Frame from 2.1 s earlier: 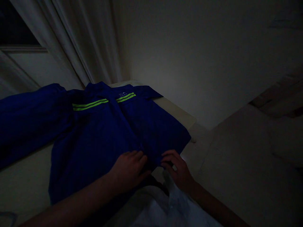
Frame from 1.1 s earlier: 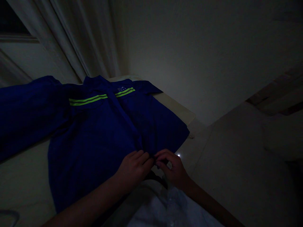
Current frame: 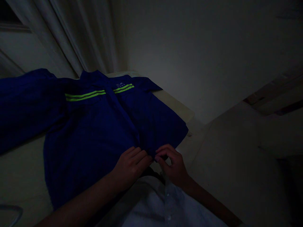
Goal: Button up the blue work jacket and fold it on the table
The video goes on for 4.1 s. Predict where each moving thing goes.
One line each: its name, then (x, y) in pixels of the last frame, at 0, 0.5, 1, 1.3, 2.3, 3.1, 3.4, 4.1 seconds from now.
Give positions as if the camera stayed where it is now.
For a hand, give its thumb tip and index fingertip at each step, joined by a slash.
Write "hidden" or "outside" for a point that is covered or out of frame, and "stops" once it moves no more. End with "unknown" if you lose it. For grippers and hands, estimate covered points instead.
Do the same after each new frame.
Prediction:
blue work jacket with neon stripes: (117, 122) (117, 122) (116, 123) (114, 125) (114, 126) (113, 129) (112, 129) (114, 128)
left hand: (151, 161)/(150, 161) (151, 166)/(153, 164) (153, 170)/(153, 171) (151, 171)/(152, 171) (152, 167)/(154, 165) (152, 164)/(152, 163) stops
right hand: (156, 157)/(157, 158) (152, 156)/(153, 159) (154, 160)/(152, 163) (151, 158)/(152, 159) (154, 157)/(152, 156) (152, 154)/(150, 155) (151, 154)/(149, 154) (151, 154)/(148, 154)

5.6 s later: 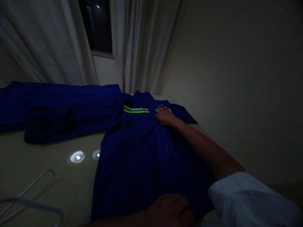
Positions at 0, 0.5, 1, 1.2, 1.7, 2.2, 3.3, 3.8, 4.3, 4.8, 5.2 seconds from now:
blue work jacket with neon stripes: (151, 148) (152, 147) (153, 149) (153, 150) (153, 149) (154, 148) (153, 149) (154, 148) (151, 145) (156, 147) (159, 148)
left hand: (193, 222)/(185, 218) (191, 212)/(193, 197) unknown
right hand: (159, 120)/(158, 118) (159, 123)/(158, 122) (158, 121)/(158, 121) (158, 123)/(155, 120) (157, 117)/(156, 113) (157, 117)/(154, 111) (156, 117)/(156, 117) (155, 112)/(154, 112) (152, 108)/(149, 105) (206, 191)/(201, 188) (195, 213)/(198, 204)

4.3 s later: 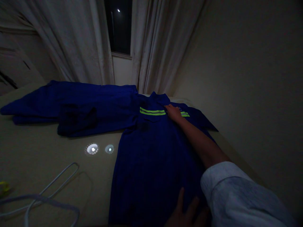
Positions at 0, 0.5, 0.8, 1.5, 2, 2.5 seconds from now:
blue work jacket with neon stripes: (166, 150) (173, 155) (176, 156) stops
left hand: outside/(213, 226) outside outside outside/(216, 225) outside outside
right hand: (167, 112)/(165, 108) (234, 219)/(227, 212) outside outside outside outside

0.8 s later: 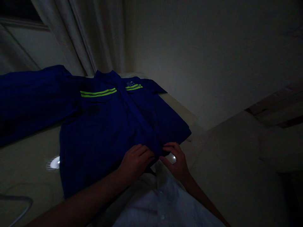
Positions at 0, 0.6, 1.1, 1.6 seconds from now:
left hand: (153, 156)/(153, 157) (153, 156)/(155, 148) (152, 156)/(154, 152) (150, 157)/(153, 157)
right hand: (160, 156)/(162, 150) (158, 154)/(157, 154) (158, 156)/(156, 156) (158, 157)/(156, 157)

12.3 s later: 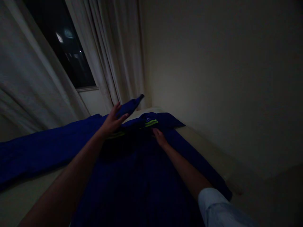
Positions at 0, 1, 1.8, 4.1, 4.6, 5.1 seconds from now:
blue work jacket with neon stripes: (147, 164) (143, 163) (144, 164) (144, 169) (146, 176) (131, 158)
left hand: (125, 114)/(118, 104) (98, 143)/(95, 139) (96, 143)/(95, 139) (91, 155)/(85, 149) unknown
right hand: (153, 129)/(151, 129) (176, 115)/(180, 115) (148, 135)/(148, 132) (191, 157)/(192, 149) (217, 174)/(218, 163) (195, 118)/(196, 114)

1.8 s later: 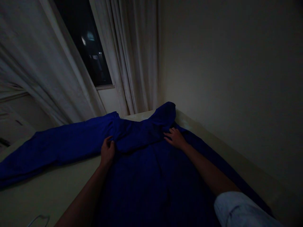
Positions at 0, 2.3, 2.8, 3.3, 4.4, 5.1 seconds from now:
blue work jacket with neon stripes: (160, 167) (162, 174) (162, 180) (152, 162) (182, 158) (179, 124)
left hand: (114, 140)/(112, 136) (110, 151)/(104, 145) unknown
right hand: (164, 137)/(163, 133) (217, 168)/(217, 158) (258, 196)/(255, 181) (230, 123)/(228, 119) (191, 152)/(188, 140) (175, 142)/(169, 135)

